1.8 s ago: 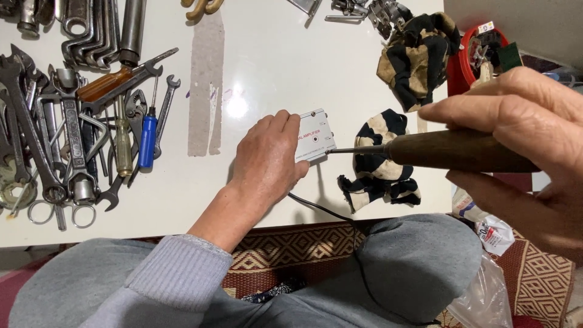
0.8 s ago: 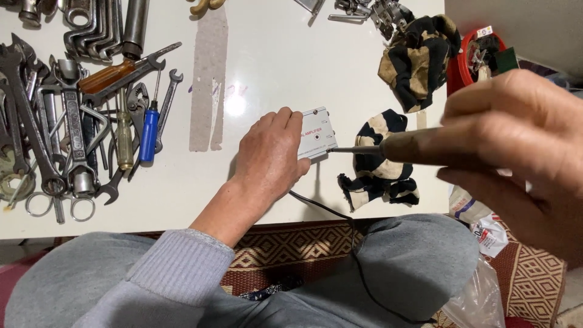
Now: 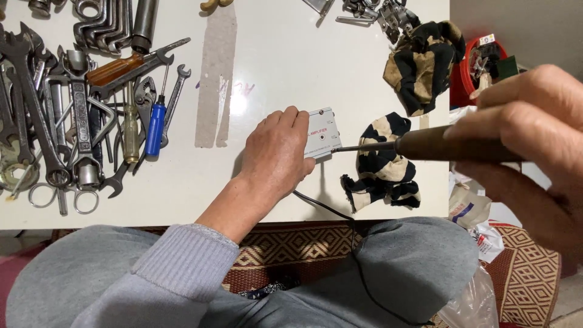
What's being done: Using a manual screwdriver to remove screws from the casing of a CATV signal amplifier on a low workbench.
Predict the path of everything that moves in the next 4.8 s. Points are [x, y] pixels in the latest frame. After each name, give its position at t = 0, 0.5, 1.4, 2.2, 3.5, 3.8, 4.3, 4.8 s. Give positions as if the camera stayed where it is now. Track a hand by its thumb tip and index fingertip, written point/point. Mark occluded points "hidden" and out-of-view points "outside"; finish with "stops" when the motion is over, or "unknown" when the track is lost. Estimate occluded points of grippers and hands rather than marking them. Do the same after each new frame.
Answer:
wooden-handled screwdriver: [435, 144] [432, 148] [439, 136] [453, 124] hidden [395, 83] [415, 87] [423, 88]
small screw: [333, 150] [334, 150] [334, 150] [274, 85] stops
left hand: [304, 161]/[300, 132] [303, 159]/[301, 131] [301, 160]/[300, 132] [301, 160]/[301, 130] [300, 106]/[288, 119] [265, 94]/[265, 102] [274, 89]/[268, 98] [285, 117]/[300, 124]
right hand: [460, 166]/[456, 125] [464, 165]/[442, 135] [455, 151]/[460, 99] [500, 138]/[486, 113] unknown

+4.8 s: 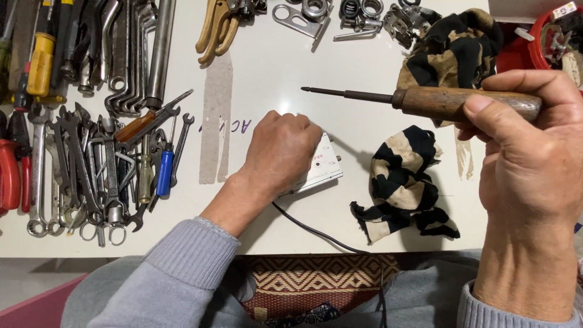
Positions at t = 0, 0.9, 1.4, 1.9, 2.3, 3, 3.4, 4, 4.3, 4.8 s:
wooden-handled screwdriver: [419, 101] [440, 114] [434, 115] [422, 118] [389, 142] [342, 90] [341, 84] [348, 84] [353, 85] [353, 85]
left hand: [284, 147]/[298, 152] [325, 154]/[312, 124] [291, 142]/[322, 126] [298, 137]/[319, 122] [317, 145]/[325, 132] [302, 153]/[305, 126] stops
right hand: [475, 96]/[493, 86] [538, 90]/[538, 67] [508, 91]/[528, 69] [489, 101]/[499, 78] [425, 160]/[479, 84] [335, 62]/[380, 1] [333, 60]/outside [373, 61]/[381, 31] [374, 53]/[399, 3] [377, 49]/outside

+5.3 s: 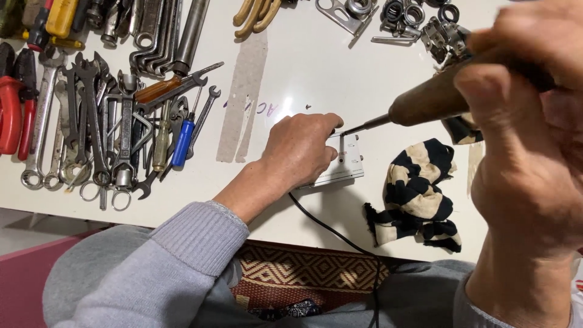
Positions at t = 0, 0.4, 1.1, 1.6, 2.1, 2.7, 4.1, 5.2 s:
wooden-handled screwdriver: [433, 98] [428, 92] [429, 88] [424, 89] [430, 93] [439, 93] [447, 93] [462, 102]
left hand: [329, 150]/[335, 126] [329, 151]/[333, 136] [326, 150]/[334, 134] [329, 151]/[328, 143] [323, 149]/[325, 147] [323, 148]/[323, 146] [318, 148]/[323, 147] [330, 127]/[325, 145]
right hand: [474, 77]/[507, 39] [508, 74]/[517, 6] [504, 78]/[527, 12] [483, 87]/[516, 12] [486, 79]/[517, 18] [525, 74]/[519, 48] [522, 81]/[524, 36] [511, 81]/[541, 33]

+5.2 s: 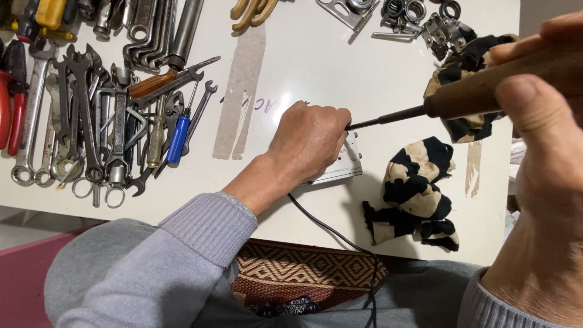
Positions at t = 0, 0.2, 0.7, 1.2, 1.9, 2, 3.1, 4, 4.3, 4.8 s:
wooden-handled screwdriver: [465, 98] [473, 89] [478, 89] [472, 99] [445, 117] [442, 118] [445, 118] [455, 118] [459, 115] [434, 146]
small screw: [347, 128] [344, 116] hidden hidden [297, 107] stops
left hand: [329, 124]/[324, 141] [323, 110]/[323, 129] [276, 109]/[290, 109] [282, 115]/[302, 108] [307, 141]/[311, 142] [306, 141]/[307, 143] [313, 142]/[291, 141] [299, 113]/[286, 116] [296, 114]/[296, 107] [310, 195]/[316, 128]
right hand: [516, 77]/[547, 28] [564, 61]/[564, 35] [569, 61]/[546, 52] [561, 66]/[565, 43] [490, 87]/[557, 31] [484, 94]/[556, 32] [482, 90]/[543, 51] [468, 108]/[580, 19] [486, 101]/[529, 57] [470, 132]/[559, 41]

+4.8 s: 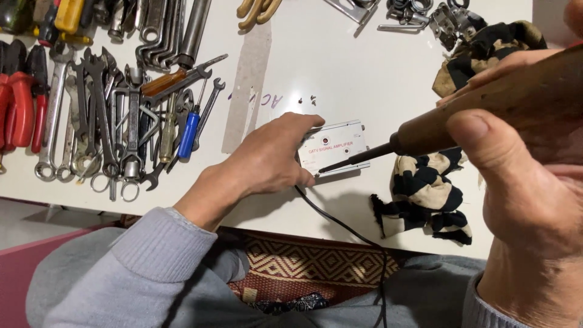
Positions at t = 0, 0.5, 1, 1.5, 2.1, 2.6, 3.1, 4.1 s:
wooden-handled screwdriver: [433, 130] [416, 134] [416, 135] [405, 151] [405, 163] [402, 166] [413, 164] [428, 148]
left hand: [314, 188]/[320, 121] [316, 185]/[320, 126] [315, 184]/[321, 127] [312, 184]/[320, 132] [310, 183]/[320, 131] [307, 181]/[319, 133] stops
right hand: [468, 114]/[557, 16] [441, 120]/[526, 24] [441, 123]/[524, 25] [434, 162]/[497, 61] [438, 185]/[463, 136] [441, 175]/[441, 142] [481, 173]/[503, 94] [485, 140]/[494, 107]

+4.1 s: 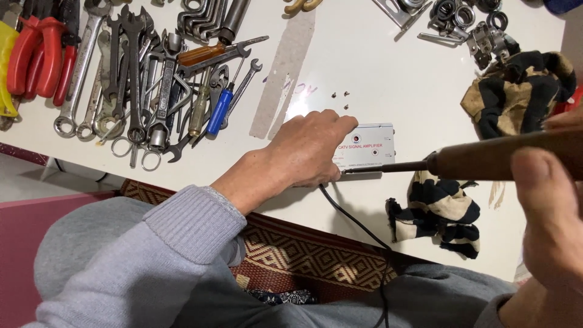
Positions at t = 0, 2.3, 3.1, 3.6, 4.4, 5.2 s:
wooden-handled screwdriver: [465, 160] [551, 133] [536, 136] [557, 186] [563, 198] [573, 194]
CATV signal amplifier with black cord: [360, 149] [355, 151] [358, 150] [359, 149] [383, 168] [374, 151]
small screw: [343, 172] hidden [343, 108] stops
left hand: [331, 177]/[348, 135] [345, 101]/[351, 98] [349, 186]/[350, 130] [350, 177]/[344, 139] [399, 173]/[371, 149] [380, 124]/[376, 150]
right hand: [530, 159]/[539, 130] outside [575, 138]/outside outside outside outside

